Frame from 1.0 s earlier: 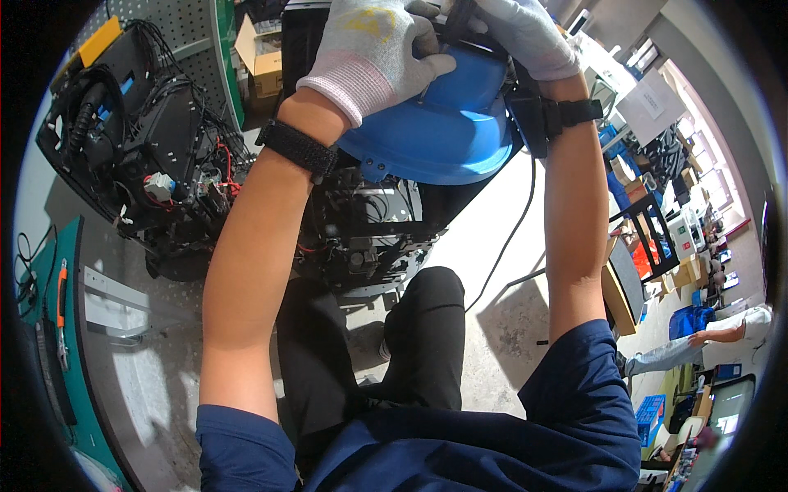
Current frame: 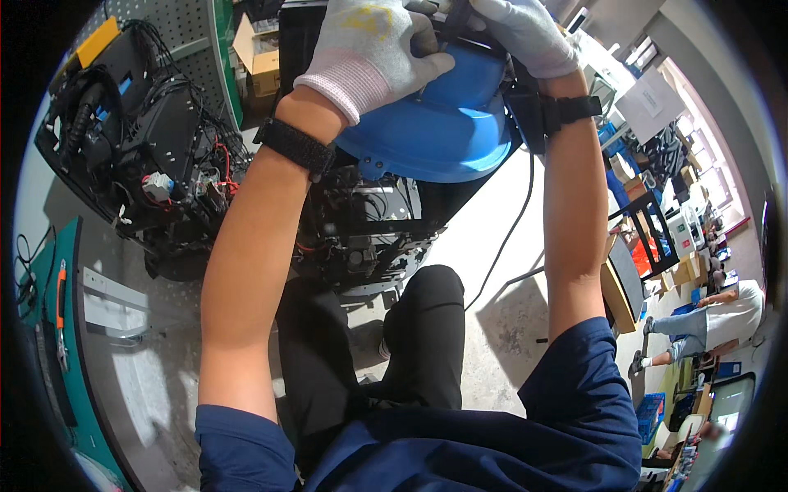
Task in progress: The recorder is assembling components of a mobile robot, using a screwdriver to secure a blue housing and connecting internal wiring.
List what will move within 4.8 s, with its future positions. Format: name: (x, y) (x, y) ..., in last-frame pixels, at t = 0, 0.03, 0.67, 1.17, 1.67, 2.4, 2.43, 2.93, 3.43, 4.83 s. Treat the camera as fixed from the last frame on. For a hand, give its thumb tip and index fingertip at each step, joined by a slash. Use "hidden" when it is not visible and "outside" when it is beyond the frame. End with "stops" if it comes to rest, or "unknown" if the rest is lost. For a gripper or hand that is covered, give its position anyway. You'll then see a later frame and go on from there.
left hand: (441, 62)/(414, 53) (440, 62)/(414, 53) (443, 59)/(415, 50) (440, 59)/(414, 50) (443, 59)/(415, 52) (443, 58)/(415, 51) (443, 58)/(415, 51) (446, 57)/(415, 48) (444, 59)/(415, 50) (219, 346)/(201, 331)
right hand: outside/(444, 4) outside/(444, 6) outside/(447, 3) outside/(454, 5) outside/(457, 5) outside/(468, 9) outside/(469, 9) outside outside/(445, 6) (361, 129)/(355, 109)

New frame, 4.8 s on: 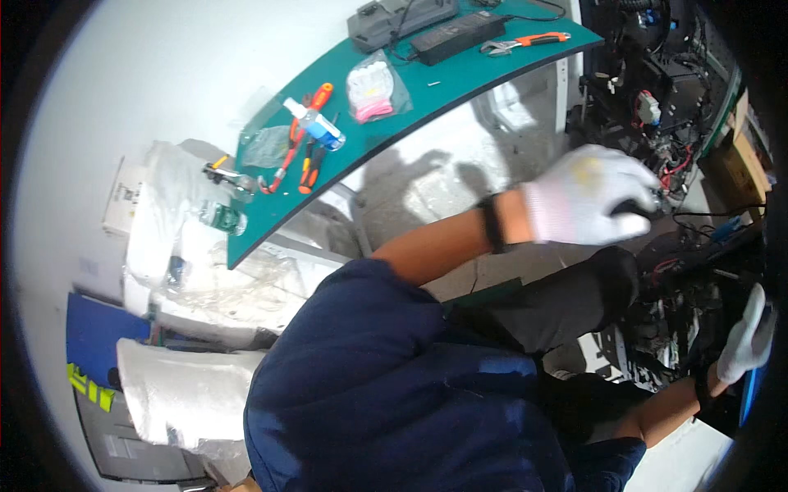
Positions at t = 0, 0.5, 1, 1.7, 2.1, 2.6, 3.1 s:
small silver screw: (433, 84) (433, 84) (427, 82) (418, 79) (533, 92) (746, 256) hidden
left hand: (637, 230)/(640, 210) (266, 172)/(263, 165) (405, 82)/(397, 75) (414, 79)/(403, 80) (518, 89)/(517, 78) (755, 280)/(753, 262) unknown
right hand: (758, 295)/(767, 282) (691, 205)/(697, 194) (706, 231)/(716, 220) (671, 224)/(681, 217) (678, 233)/(689, 227) (733, 308)/(743, 311) (722, 335)/(733, 342)

